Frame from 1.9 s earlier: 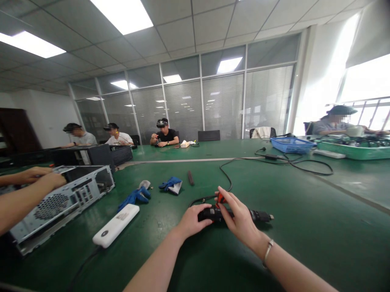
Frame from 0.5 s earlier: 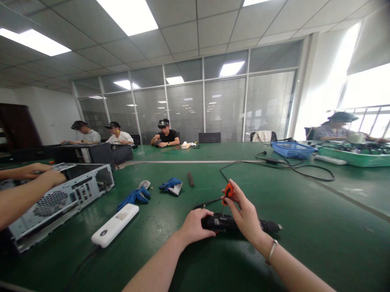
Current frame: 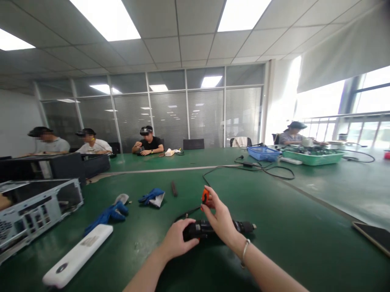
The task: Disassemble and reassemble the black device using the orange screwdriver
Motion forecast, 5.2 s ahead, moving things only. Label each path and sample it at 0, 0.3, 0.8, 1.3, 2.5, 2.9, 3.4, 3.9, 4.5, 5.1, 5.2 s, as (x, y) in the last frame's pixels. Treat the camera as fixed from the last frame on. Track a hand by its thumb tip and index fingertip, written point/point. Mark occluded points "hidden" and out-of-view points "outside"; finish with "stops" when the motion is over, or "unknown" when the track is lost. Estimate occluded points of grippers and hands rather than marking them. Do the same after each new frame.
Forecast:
orange-handled screwdriver: (205, 204) (200, 200) (206, 200) (203, 198) (186, 217) stops
left hand: (197, 243)/(197, 224) (196, 230)/(198, 222) (195, 230)/(196, 221) (194, 229)/(196, 221) (198, 247)/(194, 235) (197, 247)/(192, 235) (197, 246)/(193, 235) (197, 239)/(195, 235) stops
right hand: (205, 207)/(205, 188) (203, 199)/(201, 180) (204, 200)/(205, 181) (204, 200)/(205, 182) (187, 220)/(186, 201) (184, 214)/(181, 197) (188, 216)/(181, 200) stops

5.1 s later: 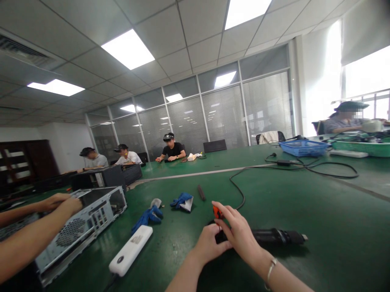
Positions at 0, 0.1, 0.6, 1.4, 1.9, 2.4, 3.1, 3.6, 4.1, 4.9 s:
left hand: (233, 245)/(229, 239) (232, 244)/(229, 240) (232, 244)/(233, 238) (231, 243)/(234, 239) (223, 229)/(225, 233) (223, 227)/(224, 231) (232, 251)/(226, 236) (230, 245)/(227, 238) (229, 247)/(226, 242) (232, 247)/(228, 234)
right hand: (220, 219)/(213, 203) (221, 219)/(213, 201) (219, 222)/(212, 205) (218, 223)/(213, 204) (221, 220)/(214, 200) (230, 217)/(236, 191) (219, 214)/(209, 199) (220, 219)/(213, 198) (221, 220)/(212, 202) (218, 210)/(209, 195)

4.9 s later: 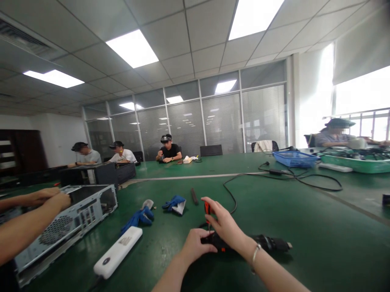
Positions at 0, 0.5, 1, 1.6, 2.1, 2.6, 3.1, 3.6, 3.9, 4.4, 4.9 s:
orange-handled screwdriver: (208, 216) (207, 216) (206, 217) (208, 218) (207, 219) (207, 215) (206, 217) (212, 212) (225, 212) (226, 216) (227, 223)
right hand: (210, 214)/(202, 198) (211, 219)/(204, 200) (208, 222)/(201, 203) (210, 220)/(203, 202) (209, 221)/(203, 203) (211, 219)/(203, 201) (209, 221)/(202, 203) (214, 212)/(211, 196) (225, 214)/(226, 196) (226, 216)/(223, 200) (222, 223)/(222, 206)

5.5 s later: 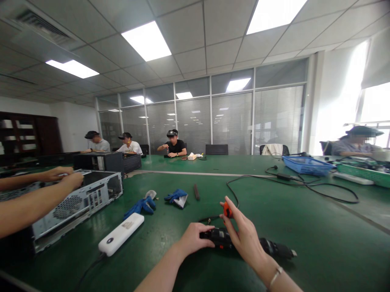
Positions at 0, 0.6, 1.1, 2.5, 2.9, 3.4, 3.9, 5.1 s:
orange-handled screwdriver: (227, 217) (227, 217) (227, 216) (228, 217) (227, 216) (224, 216) (226, 215) (221, 280)
right hand: (227, 217)/(225, 198) (226, 217)/(224, 201) (227, 216)/(225, 197) (226, 217)/(223, 200) (226, 215)/(224, 198) (224, 217)/(222, 198) (226, 217)/(226, 197) outside/(208, 268)

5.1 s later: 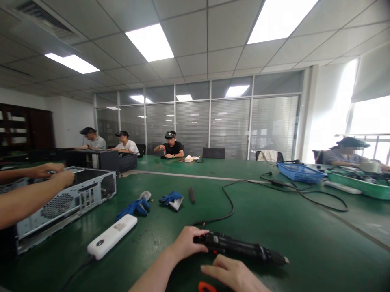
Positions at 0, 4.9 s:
left hand: (210, 256)/(211, 233) (205, 247)/(207, 240)

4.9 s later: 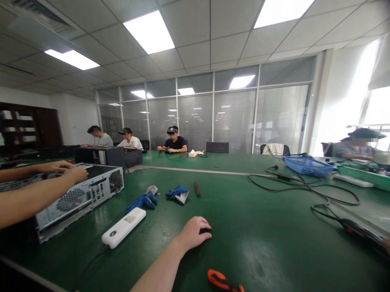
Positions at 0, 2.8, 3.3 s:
left hand: (212, 238)/(214, 231) (211, 234)/(214, 229) (212, 233)/(214, 222)

